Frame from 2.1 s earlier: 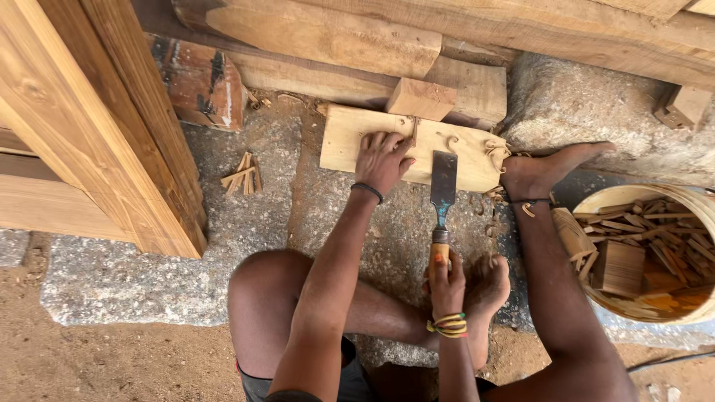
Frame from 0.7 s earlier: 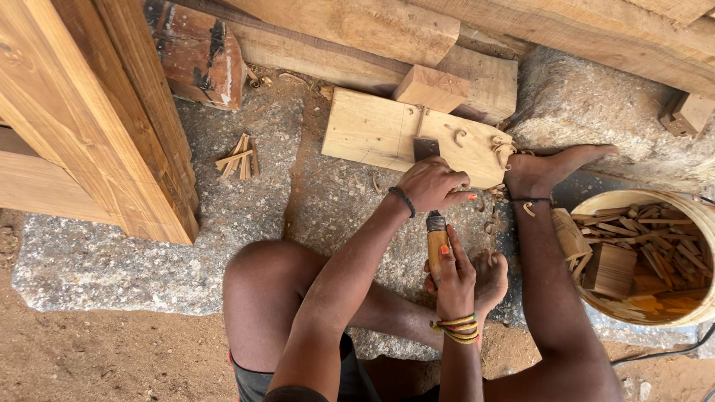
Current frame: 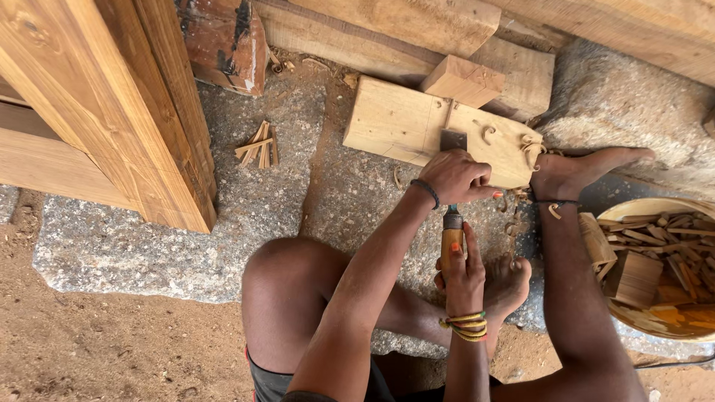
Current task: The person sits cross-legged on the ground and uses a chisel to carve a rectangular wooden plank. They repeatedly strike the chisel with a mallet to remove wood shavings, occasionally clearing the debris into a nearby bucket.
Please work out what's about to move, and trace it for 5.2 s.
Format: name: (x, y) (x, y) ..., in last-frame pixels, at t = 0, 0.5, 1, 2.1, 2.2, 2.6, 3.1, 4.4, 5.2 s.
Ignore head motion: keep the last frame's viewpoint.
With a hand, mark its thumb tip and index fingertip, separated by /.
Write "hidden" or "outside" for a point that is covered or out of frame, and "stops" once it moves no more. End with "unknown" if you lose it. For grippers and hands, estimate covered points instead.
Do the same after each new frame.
wide chisel with wooden handle: (452, 207) (449, 187) (445, 176) (465, 212) (463, 213) (461, 211) (468, 217) (596, 263) (612, 265)
thin wooden peg: (449, 115) (449, 115) hidden (434, 121) (412, 126) hidden hidden hidden hidden
left hand: (497, 198)/(476, 185) (494, 181)/(471, 169) (492, 155)/(474, 142) (407, 123)/(404, 117) (392, 125)/(386, 123) (265, 138)/(243, 116) (325, 134)/(310, 114) (428, 139)/(414, 102) (630, 233)/(635, 225)
right hand: (459, 244)/(465, 224) (453, 221)/(459, 202) (447, 204)/(451, 189) (458, 248)/(452, 245) (456, 249)/(449, 247) (450, 247)/(446, 246) (461, 253)/(454, 249) (557, 297)/(546, 294) (592, 315)/(597, 301)

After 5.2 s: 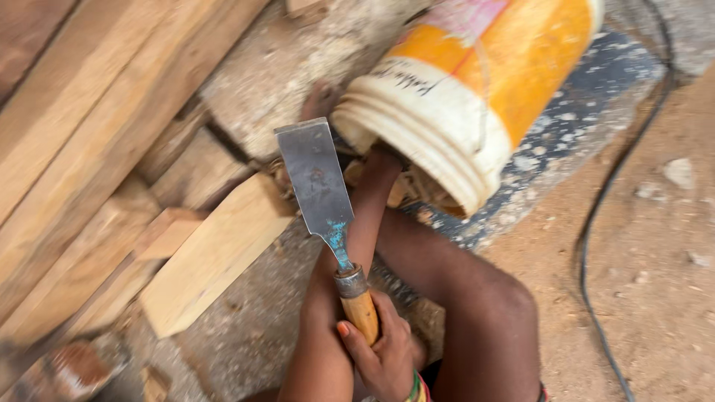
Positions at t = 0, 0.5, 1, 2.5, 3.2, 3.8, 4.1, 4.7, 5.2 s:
wide chisel with wooden handle: (338, 248) (389, 254) (390, 250) (369, 254) (270, 286) (278, 281) (279, 282) (278, 278) (264, 295)
thin wooden peg: hidden hidden hidden (233, 230) (179, 256) (182, 240) (182, 244) (195, 235) (164, 256)
left hand: (431, 123)/(429, 111) (350, 141)/(343, 126) (386, 210)/(381, 190) (247, 223)/(241, 214) (204, 253)/(191, 249) (206, 233)/(197, 237) (209, 230)/(194, 236) (223, 240)/(201, 232) (269, 272)/(257, 238)
right hand: (341, 324)/(359, 289) (377, 342)/(384, 319) (369, 332)/(372, 317) (353, 323)/(359, 315) (286, 331)/(296, 321) (296, 323)/(303, 310) (294, 325)/(303, 313) (299, 321)/(304, 307) (281, 331)/(286, 297)

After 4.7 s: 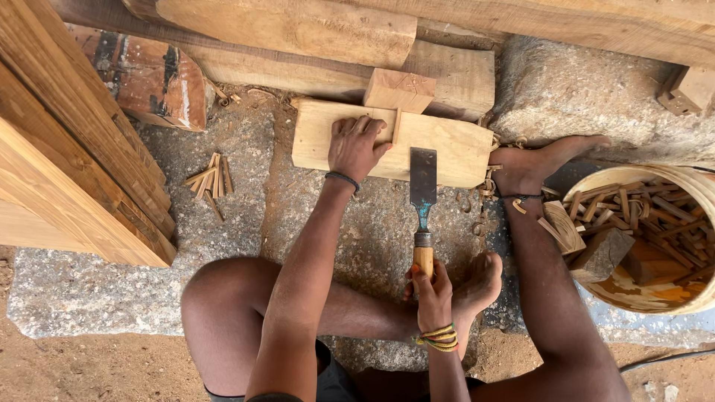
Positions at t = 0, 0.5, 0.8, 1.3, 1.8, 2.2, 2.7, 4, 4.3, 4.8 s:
wide chisel with wooden handle: (422, 220) (426, 227) (422, 222) (421, 220) (423, 221) (420, 221) (416, 211) (441, 220) (439, 223) (436, 223)
left hand: (390, 146)/(380, 123) (460, 219)/(466, 183) (466, 217)/(445, 207) (466, 215)/(447, 207) (467, 212)/(447, 207) (466, 212)/(446, 205) (467, 200)/(442, 193) (411, 157)/(401, 121) (402, 149)/(401, 126) (404, 149)/(404, 132)
right hand: (417, 267)/(416, 259) (428, 268)/(439, 244) (429, 264)/(436, 240) (429, 264)/(433, 240) (430, 263)/(435, 241) (428, 264)/(435, 241) (415, 252)/(429, 230) (468, 267)/(451, 252) (441, 265)/(450, 245) (440, 264)/(448, 244)

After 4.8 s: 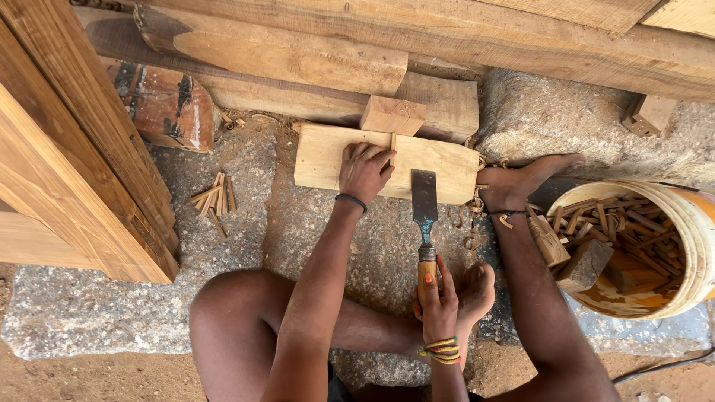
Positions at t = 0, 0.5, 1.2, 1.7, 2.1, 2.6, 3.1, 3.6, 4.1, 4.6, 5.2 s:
wide chisel with wooden handle: (426, 237) (424, 236) (421, 235) (420, 234) (419, 232) (418, 232) (413, 227) (409, 206) (425, 202) (422, 229) (424, 229)
left hand: (392, 168)/(392, 153) (395, 167)/(391, 148) (463, 237)/(452, 221) (459, 229)/(443, 218) (458, 225)/(442, 214) (457, 222)/(437, 214) (458, 218)/(437, 209) (453, 192)/(435, 185) (424, 174)/(417, 159) (395, 167)/(388, 147) (391, 165)/(379, 142)
right hand: (431, 275)/(437, 256) (429, 274)/(436, 256) (433, 275)/(436, 254) (433, 273)/(434, 251) (432, 271)/(432, 250) (432, 270)/(432, 249) (421, 266)/(427, 246) (409, 237)/(417, 219) (431, 239)/(435, 221) (425, 267)/(433, 248) (428, 268)/(436, 249)

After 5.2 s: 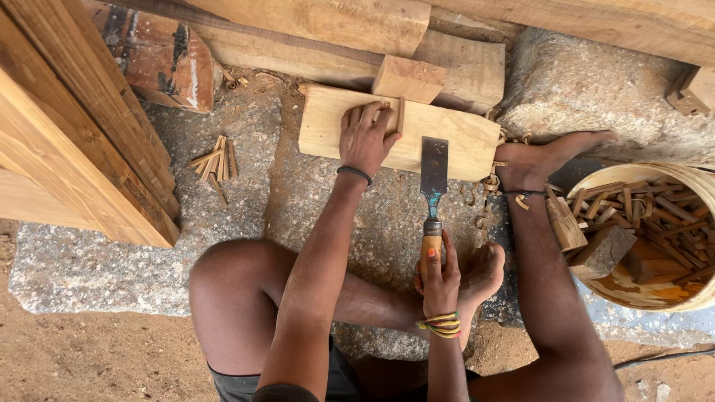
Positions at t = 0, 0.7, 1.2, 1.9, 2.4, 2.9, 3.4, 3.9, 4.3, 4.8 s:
wide chisel with wooden handle: (432, 209) (428, 214) (425, 211) (425, 210) (424, 211) (419, 209) (412, 180) (419, 177) (428, 206) (428, 209)
left hand: (401, 138)/(390, 112) (475, 212)/(459, 199) (471, 205)/(458, 189) (472, 201)/(456, 190) (469, 199)/(448, 192) (466, 200)/(440, 194) (464, 163)/(436, 159) (464, 166)/(449, 160) (472, 200)/(456, 191) (471, 199)/(455, 193)
right hand: (433, 250)/(443, 231) (436, 255)/(440, 233) (435, 253)/(439, 231) (436, 251)/(437, 230) (433, 250)/(435, 231) (422, 249)/(427, 229) (411, 209)/(417, 196) (424, 211)/(425, 193) (439, 244)/(439, 223) (442, 247)/(442, 226)

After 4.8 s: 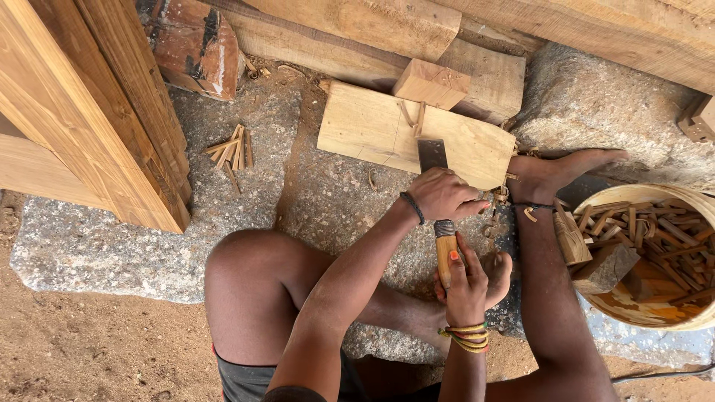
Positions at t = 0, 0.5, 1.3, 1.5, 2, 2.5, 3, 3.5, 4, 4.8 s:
wide chisel with wooden handle: (441, 214) (440, 214) (432, 208) (430, 206) (428, 200) (430, 188) (424, 174) (442, 172) (443, 212) (447, 218)
left hand: (485, 208)/(468, 201) (484, 205)/(464, 199) (475, 193)/(454, 192) (473, 193)/(453, 192) (471, 184)/(449, 184) (479, 175)/(454, 173) (476, 172)/(453, 164) (416, 126)/(403, 103) (416, 147)/(413, 129) (410, 137)/(414, 128)
right hand: (455, 254)/(454, 233) (454, 252)/(454, 232) (437, 248)/(442, 228) (435, 244)/(440, 226) (430, 235)/(436, 219) (430, 220)/(437, 206) (421, 208)/(429, 196) (447, 213)/(443, 201) (441, 252)/(437, 247) (448, 258)/(441, 254)

